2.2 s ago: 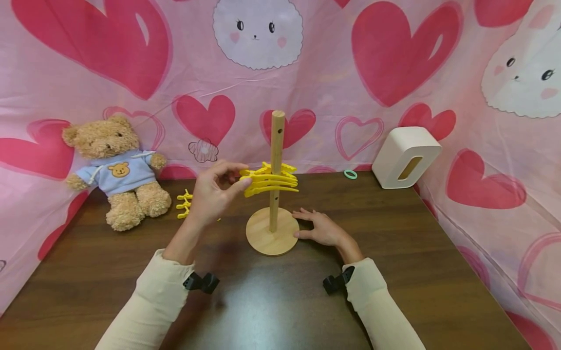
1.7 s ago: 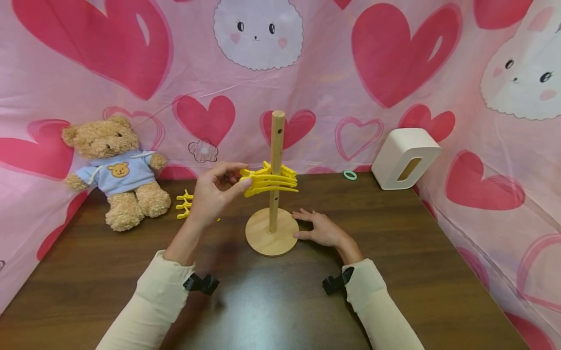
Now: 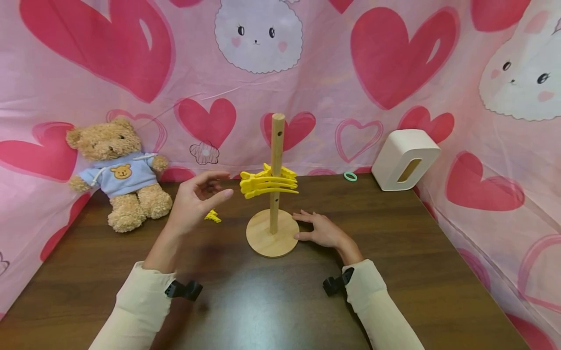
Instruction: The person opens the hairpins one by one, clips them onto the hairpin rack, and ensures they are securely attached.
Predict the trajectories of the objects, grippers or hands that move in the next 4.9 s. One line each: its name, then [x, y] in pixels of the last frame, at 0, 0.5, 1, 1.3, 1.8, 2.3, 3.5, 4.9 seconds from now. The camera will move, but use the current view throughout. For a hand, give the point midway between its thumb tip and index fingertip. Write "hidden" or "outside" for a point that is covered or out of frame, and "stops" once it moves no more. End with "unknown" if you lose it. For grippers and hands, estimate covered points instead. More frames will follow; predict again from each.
yellow hair clip: [209, 217] [209, 217] [209, 217] [209, 217] [209, 217] [200, 214] [205, 217] [213, 206]
left hand: [227, 183] [205, 185] [190, 191] [185, 197] [182, 207] [182, 215] [185, 223] [189, 206]

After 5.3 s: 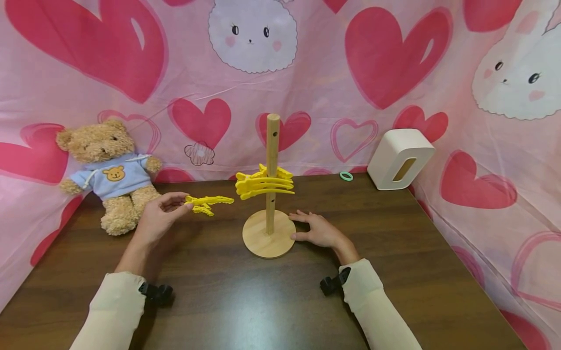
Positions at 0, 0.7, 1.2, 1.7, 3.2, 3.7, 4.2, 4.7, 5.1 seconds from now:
yellow hair clip: [209, 200] [215, 192] [213, 177] [204, 165] [260, 169] [263, 169] stops
left hand: [187, 201] [192, 191] [187, 181] [179, 171] [236, 172] [240, 170] stops

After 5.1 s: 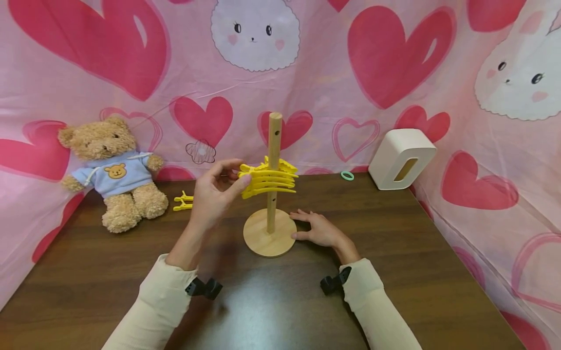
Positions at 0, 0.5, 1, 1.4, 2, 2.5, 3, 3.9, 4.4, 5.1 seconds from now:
yellow hair clip: [187, 206] [187, 206] [187, 206] [187, 206] [187, 206] [187, 206] [187, 206] [200, 208] [201, 209] [207, 198]
left hand: [244, 171] [230, 172] [214, 171] [203, 174] [188, 184] [183, 194] [180, 201] [182, 210] [183, 220] [186, 201]

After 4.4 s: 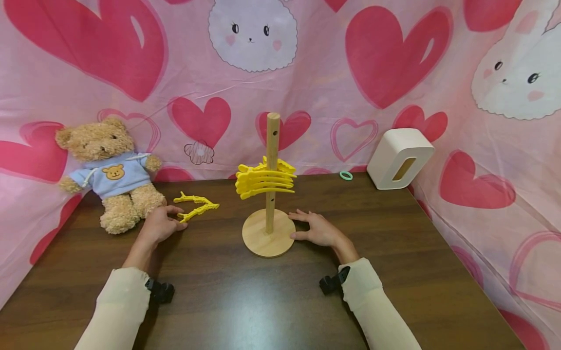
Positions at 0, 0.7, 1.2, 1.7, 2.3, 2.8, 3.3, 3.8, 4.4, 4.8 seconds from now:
yellow hair clip: [199, 210] [204, 199] [205, 191] [208, 181] [209, 168] [220, 161] [228, 158] [244, 163] [260, 164] [264, 164]
left hand: [181, 221] [184, 202] [187, 193] [186, 181] [187, 173] [194, 165] [203, 162] [220, 165] [239, 165] [245, 165]

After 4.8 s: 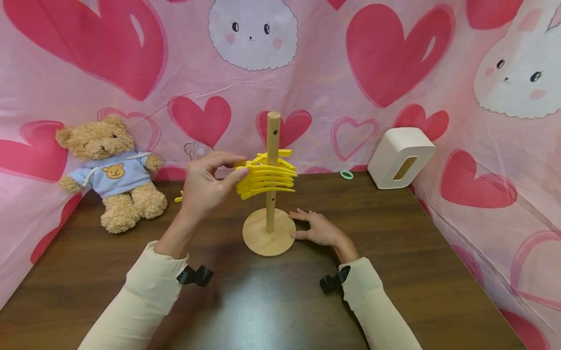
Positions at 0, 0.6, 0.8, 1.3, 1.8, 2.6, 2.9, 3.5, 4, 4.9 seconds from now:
yellow hair clip: [179, 199] [179, 199] [179, 199] [179, 199] [179, 199] [179, 199] [179, 199] [179, 199] [179, 199] [209, 196]
left hand: [245, 165] [248, 164] [248, 164] [247, 164] [231, 160] [195, 162] [190, 168] [181, 176] [183, 186] [190, 204]

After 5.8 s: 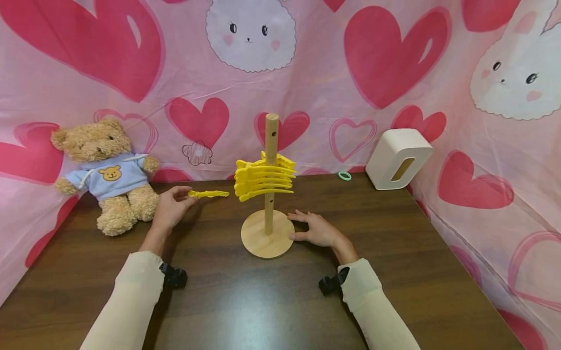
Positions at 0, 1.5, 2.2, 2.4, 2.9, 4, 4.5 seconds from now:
yellow hair clip: [209, 193] [210, 163] hidden hidden [223, 158] [257, 159] [257, 160]
left hand: [191, 194] [187, 170] [181, 156] [183, 156] [202, 158] [235, 157] [238, 158]

